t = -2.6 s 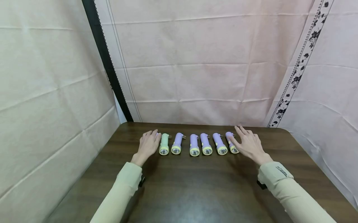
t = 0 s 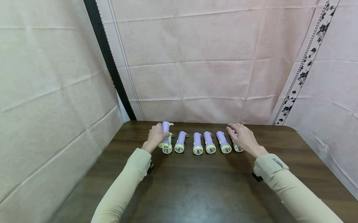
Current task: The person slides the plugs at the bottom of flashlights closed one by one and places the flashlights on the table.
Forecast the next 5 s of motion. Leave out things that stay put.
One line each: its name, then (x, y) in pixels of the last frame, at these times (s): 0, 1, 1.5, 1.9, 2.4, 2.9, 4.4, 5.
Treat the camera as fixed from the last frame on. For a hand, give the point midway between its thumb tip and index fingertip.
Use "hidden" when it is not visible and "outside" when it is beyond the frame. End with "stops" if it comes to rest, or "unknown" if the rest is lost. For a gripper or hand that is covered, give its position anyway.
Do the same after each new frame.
purple flashlight: (165, 134) (174, 136) (177, 137) (181, 137) (186, 138) (190, 139) (198, 143) (189, 139)
left hand: (164, 131) (173, 132) (175, 133) (180, 134) (186, 134) (190, 135) (199, 139) (189, 135)
right hand: (227, 126) (222, 126) (219, 127) (218, 128) (217, 129) (214, 132) (206, 136) (209, 133)

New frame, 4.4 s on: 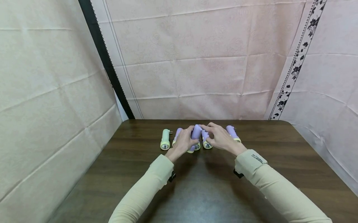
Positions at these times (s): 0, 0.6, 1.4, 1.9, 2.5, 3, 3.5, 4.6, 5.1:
purple flashlight: (194, 138) (186, 135) (160, 134) (156, 140) stops
mint green flashlight: (165, 139) (165, 139) (165, 139) (165, 139) (165, 139) (168, 137) (171, 137) (174, 130) (181, 131)
left hand: (196, 134) (186, 131) (161, 126) (158, 132) (157, 132) (166, 131) (168, 134) (171, 129) (177, 131)
right hand: (202, 131) (205, 128) (217, 132) (219, 132) (221, 133) (221, 133) (222, 134) (221, 130) (217, 131)

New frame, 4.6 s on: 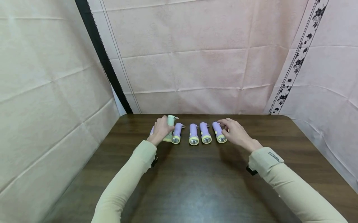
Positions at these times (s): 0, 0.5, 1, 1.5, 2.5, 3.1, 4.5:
mint green flashlight: (169, 128) (176, 129) (182, 130) (188, 132) (193, 132) (194, 132) (177, 127)
left hand: (169, 125) (175, 126) (182, 127) (188, 126) (194, 129) (196, 129) (180, 121)
right hand: (219, 126) (216, 127) (213, 128) (210, 127) (204, 128) stops

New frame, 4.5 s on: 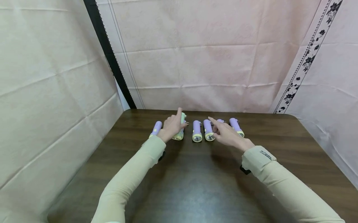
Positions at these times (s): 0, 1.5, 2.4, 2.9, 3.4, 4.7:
mint green flashlight: (181, 126) (169, 133) (166, 132) stops
purple flashlight: (180, 129) (180, 129) (180, 129) (180, 129) (182, 129) (190, 129)
left hand: (183, 118) (172, 124) (169, 124) (180, 122) (181, 125) (190, 124)
right hand: (210, 125) (216, 128) (217, 130) (222, 129) (225, 128) (218, 125)

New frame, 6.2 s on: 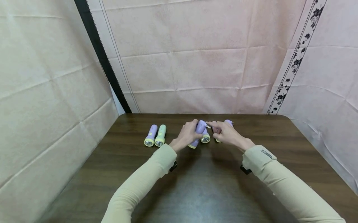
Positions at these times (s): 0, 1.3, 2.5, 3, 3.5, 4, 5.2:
purple flashlight: (198, 133) (174, 132) (173, 136) stops
left hand: (200, 131) (177, 125) (176, 127) (192, 128) (189, 126) (188, 126) (199, 128)
right hand: (209, 128) (214, 128) (218, 129) (225, 128) (229, 126) (227, 127) (218, 127)

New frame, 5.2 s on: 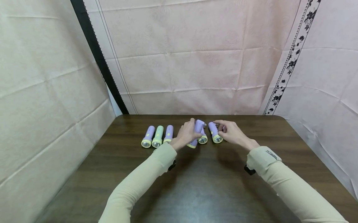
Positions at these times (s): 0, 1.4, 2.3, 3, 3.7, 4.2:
purple flashlight: (196, 133) (200, 134) (181, 132) (180, 136) (178, 133) (178, 133)
left hand: (197, 129) (201, 131) (184, 125) (182, 130) (196, 125) (199, 125)
right hand: (215, 127) (208, 128) (212, 128) (214, 129) (217, 128) (220, 130)

